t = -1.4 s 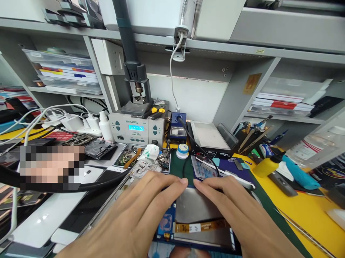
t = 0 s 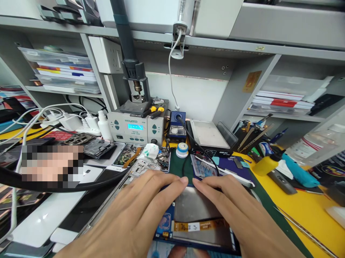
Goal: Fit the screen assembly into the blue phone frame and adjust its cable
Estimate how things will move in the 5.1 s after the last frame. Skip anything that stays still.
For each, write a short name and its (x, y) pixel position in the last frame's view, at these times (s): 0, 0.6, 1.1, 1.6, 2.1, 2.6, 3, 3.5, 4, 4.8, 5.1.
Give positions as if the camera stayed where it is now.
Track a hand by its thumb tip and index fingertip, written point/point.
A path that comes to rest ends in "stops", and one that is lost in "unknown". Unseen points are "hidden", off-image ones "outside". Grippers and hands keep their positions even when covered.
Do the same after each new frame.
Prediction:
left hand: (161, 228)/(181, 186) (162, 225)/(183, 189) (166, 225)/(182, 187) (169, 231)/(183, 189) (172, 228)/(185, 188) (171, 224)/(185, 188) (175, 228)/(185, 187) (175, 228)/(185, 188) (174, 226)/(182, 190) (173, 228)/(182, 188) (172, 222)/(182, 186)

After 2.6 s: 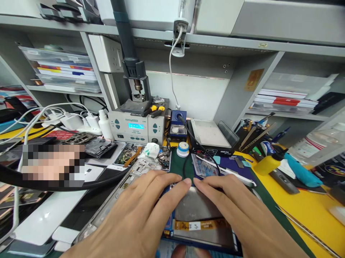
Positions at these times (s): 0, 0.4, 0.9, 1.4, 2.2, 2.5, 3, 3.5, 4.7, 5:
left hand: (172, 224)/(186, 188) (176, 227)/(186, 186) (176, 228)/(187, 187) (175, 225)/(183, 189) (174, 227)/(183, 188) (173, 221)/(183, 186) (179, 229)/(185, 191) (190, 218)/(198, 173) (177, 232)/(184, 191) (174, 222)/(184, 186)
right hand: (200, 225)/(194, 184) (204, 226)/(195, 186) (205, 224)/(193, 184) (205, 227)/(195, 185) (207, 227)/(194, 185) (204, 223)/(193, 184) (206, 226)/(194, 185) (196, 213)/(184, 174) (203, 224)/(193, 184) (207, 227)/(194, 185)

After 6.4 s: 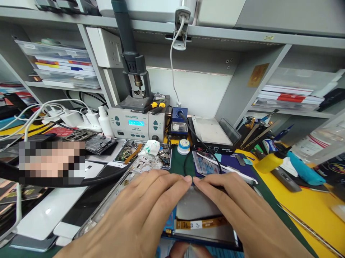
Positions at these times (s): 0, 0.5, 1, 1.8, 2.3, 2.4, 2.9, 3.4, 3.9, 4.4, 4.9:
left hand: (173, 224)/(186, 185) (164, 231)/(181, 187) (183, 217)/(192, 175) (179, 221)/(189, 177) (162, 227)/(182, 185) (159, 228)/(184, 186) (161, 228)/(184, 186) (163, 227)/(184, 186) (162, 223)/(189, 187) (175, 222)/(189, 180) (162, 227)/(186, 187)
right hand: (203, 220)/(190, 179) (200, 225)/(192, 182) (200, 227)/(193, 184) (198, 228)/(194, 183) (199, 226)/(194, 182) (199, 227)/(194, 184) (198, 229)/(194, 183) (199, 224)/(194, 183) (214, 217)/(196, 187) (203, 222)/(196, 183) (206, 219)/(196, 184)

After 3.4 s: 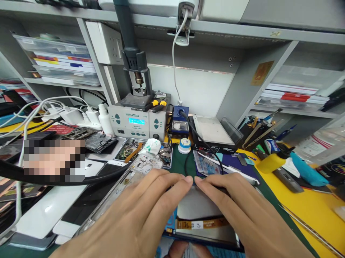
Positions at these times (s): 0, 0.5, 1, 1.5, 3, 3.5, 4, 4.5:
blue phone frame with screen and orange flex cable: (194, 214) (194, 215) (194, 214) (193, 214) (192, 208) (201, 199) (212, 196) (202, 202)
left hand: (163, 227)/(186, 186) (163, 223)/(190, 187) (176, 223)/(191, 180) (163, 227)/(187, 188) (159, 214)/(182, 178) (173, 217)/(182, 167) (220, 190)/(213, 195) (206, 204)/(198, 211)
right hand: (201, 225)/(196, 183) (215, 218)/(197, 187) (205, 223)/(198, 183) (208, 220)/(197, 185) (199, 221)/(194, 182) (207, 220)/(204, 178) (211, 215)/(210, 169) (203, 217)/(205, 173)

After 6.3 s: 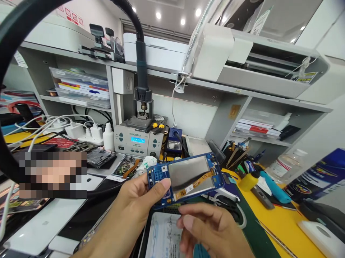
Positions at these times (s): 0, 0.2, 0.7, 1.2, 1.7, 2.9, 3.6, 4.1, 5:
blue phone frame with screen and orange flex cable: (184, 179) (188, 184) (189, 187) (189, 188) (190, 188) (189, 187) (190, 189) (189, 188) (185, 186)
left hand: (175, 173)/(180, 173) (177, 179)/(184, 183) (179, 183)/(184, 183) (180, 184)/(182, 192) (178, 188)/(186, 189) (180, 181)/(178, 202) (181, 182)/(181, 198) (184, 191)/(187, 192) (178, 189)/(174, 187)
right hand: (182, 218)/(176, 215) (188, 209)/(184, 214) (186, 206)/(185, 221) (187, 207)/(185, 220) (189, 208)/(181, 217) (187, 205)/(186, 214) (186, 208)/(184, 217) (186, 208)/(186, 221) (188, 213)/(190, 221)

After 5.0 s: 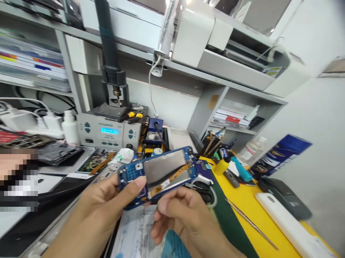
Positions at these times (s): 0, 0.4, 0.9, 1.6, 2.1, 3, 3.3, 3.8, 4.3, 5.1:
blue phone frame with screen and orange flex cable: (158, 176) (153, 171) (153, 171) (147, 167) (149, 168) (153, 173) (153, 173) (151, 174) stops
small thin metal pry blade: hidden (212, 227) (212, 227) (212, 227) (215, 231) (201, 238) (197, 237) outside outside outside
left hand: (149, 180)/(147, 178) (146, 168)/(145, 166) (147, 170)/(149, 166) (139, 168)/(143, 160) (144, 170)/(144, 165) (145, 169)/(148, 164) (143, 170)/(147, 165) (145, 168)/(148, 167) (146, 169)/(149, 170) (146, 171)/(147, 171)
right hand: (156, 203)/(161, 210) (228, 167)/(230, 178) (217, 224)/(211, 220) (224, 204)/(215, 202) (219, 239)/(212, 222) (198, 227)/(203, 228) (199, 229)/(202, 233) outside outside outside

